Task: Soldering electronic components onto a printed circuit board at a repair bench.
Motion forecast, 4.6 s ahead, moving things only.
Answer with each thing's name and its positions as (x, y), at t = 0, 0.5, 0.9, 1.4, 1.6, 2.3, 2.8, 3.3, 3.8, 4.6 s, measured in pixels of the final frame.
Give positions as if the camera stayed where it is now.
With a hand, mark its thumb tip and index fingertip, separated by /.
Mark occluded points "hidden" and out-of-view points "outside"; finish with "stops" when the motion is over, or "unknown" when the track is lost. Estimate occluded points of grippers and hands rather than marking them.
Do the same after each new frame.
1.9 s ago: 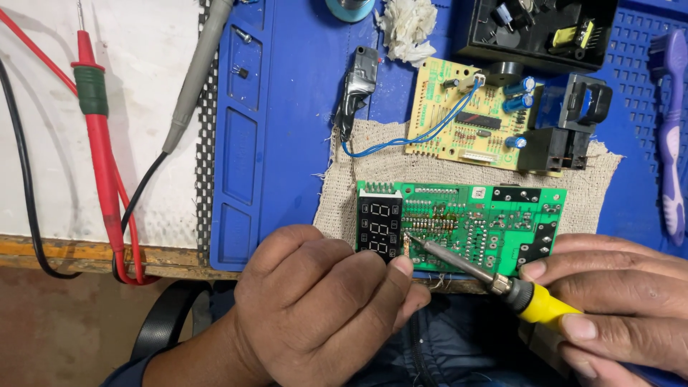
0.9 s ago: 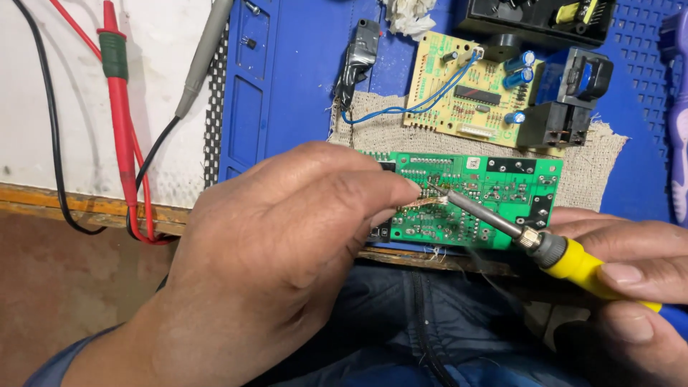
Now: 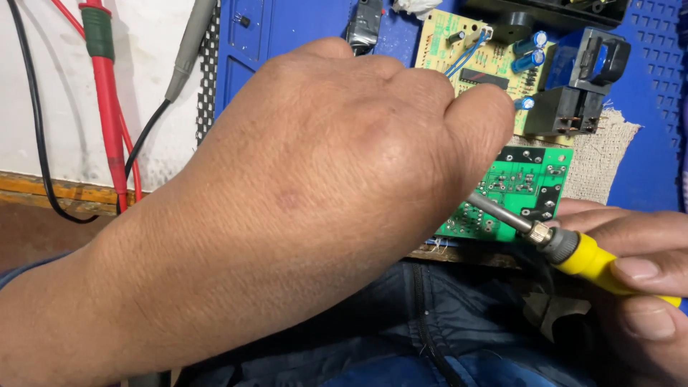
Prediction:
soldering iron with yellow and blue handle: (581, 256) (545, 258) (542, 250) (543, 242) (541, 245) (535, 252) (520, 272) (550, 242) (575, 201) (568, 205)
left hand: (432, 166)/(440, 160) (411, 162)/(423, 152) (410, 159)/(426, 146) (405, 157)/(416, 142) (407, 159)/(419, 137) (410, 157)/(420, 139) (415, 154)/(420, 139) (414, 157)/(425, 139) (409, 153)/(426, 146) (407, 154)/(424, 146)
right hand: (673, 310)/(644, 265) (610, 314)/(591, 271) (599, 305)/(579, 261) (603, 292)/(585, 250) (595, 301)/(579, 257) (587, 313)/(565, 262) (546, 335)/(537, 284) (608, 290)/(583, 243) (650, 203)/(613, 178) (638, 216)/(602, 191)

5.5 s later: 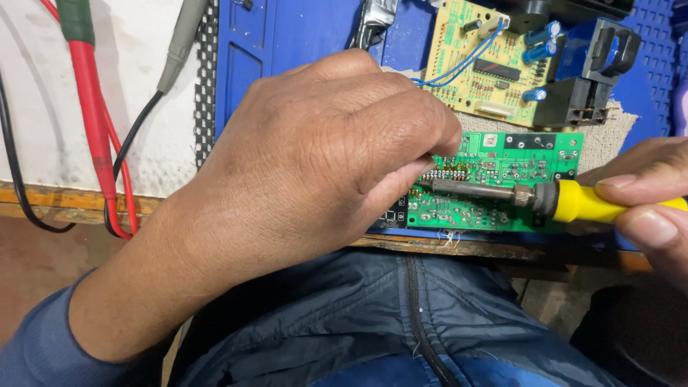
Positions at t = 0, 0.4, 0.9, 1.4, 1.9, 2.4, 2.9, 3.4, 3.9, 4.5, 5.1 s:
soldering iron with yellow and blue handle: (568, 201) (569, 203) (577, 203) (615, 231) (642, 236) (631, 242) (622, 239) (611, 235) (603, 239) (597, 240) (612, 240)
left hand: (413, 150)/(438, 144) (411, 128)/(445, 142) (410, 127)/(451, 142) (418, 118)/(443, 103) (320, 43)/(335, 40) (426, 232)/(408, 144) (418, 213)/(422, 143) (420, 214)/(426, 149) (418, 210)/(428, 151) (417, 210)/(432, 152) (417, 208)/(433, 153)
right hand: (634, 212)/(602, 191) (644, 219)/(614, 194) (654, 224)/(620, 195) outside/(672, 226) outside outside outside/(679, 244) outside/(663, 239) (682, 280)/(654, 244) (680, 286)/(651, 246) (686, 288)/(652, 251)

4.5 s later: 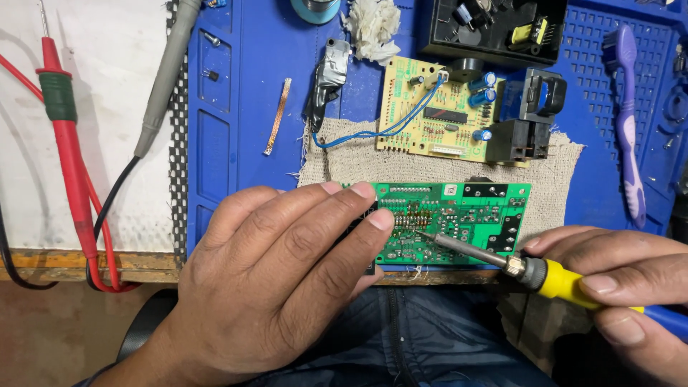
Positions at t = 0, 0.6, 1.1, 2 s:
soldering iron with yellow and blue handle: (554, 279) (566, 280) (561, 267) (627, 265)
right hand: (630, 325)/(600, 287) (633, 327)/(601, 292) (635, 310)/(607, 274) outside/(658, 270)

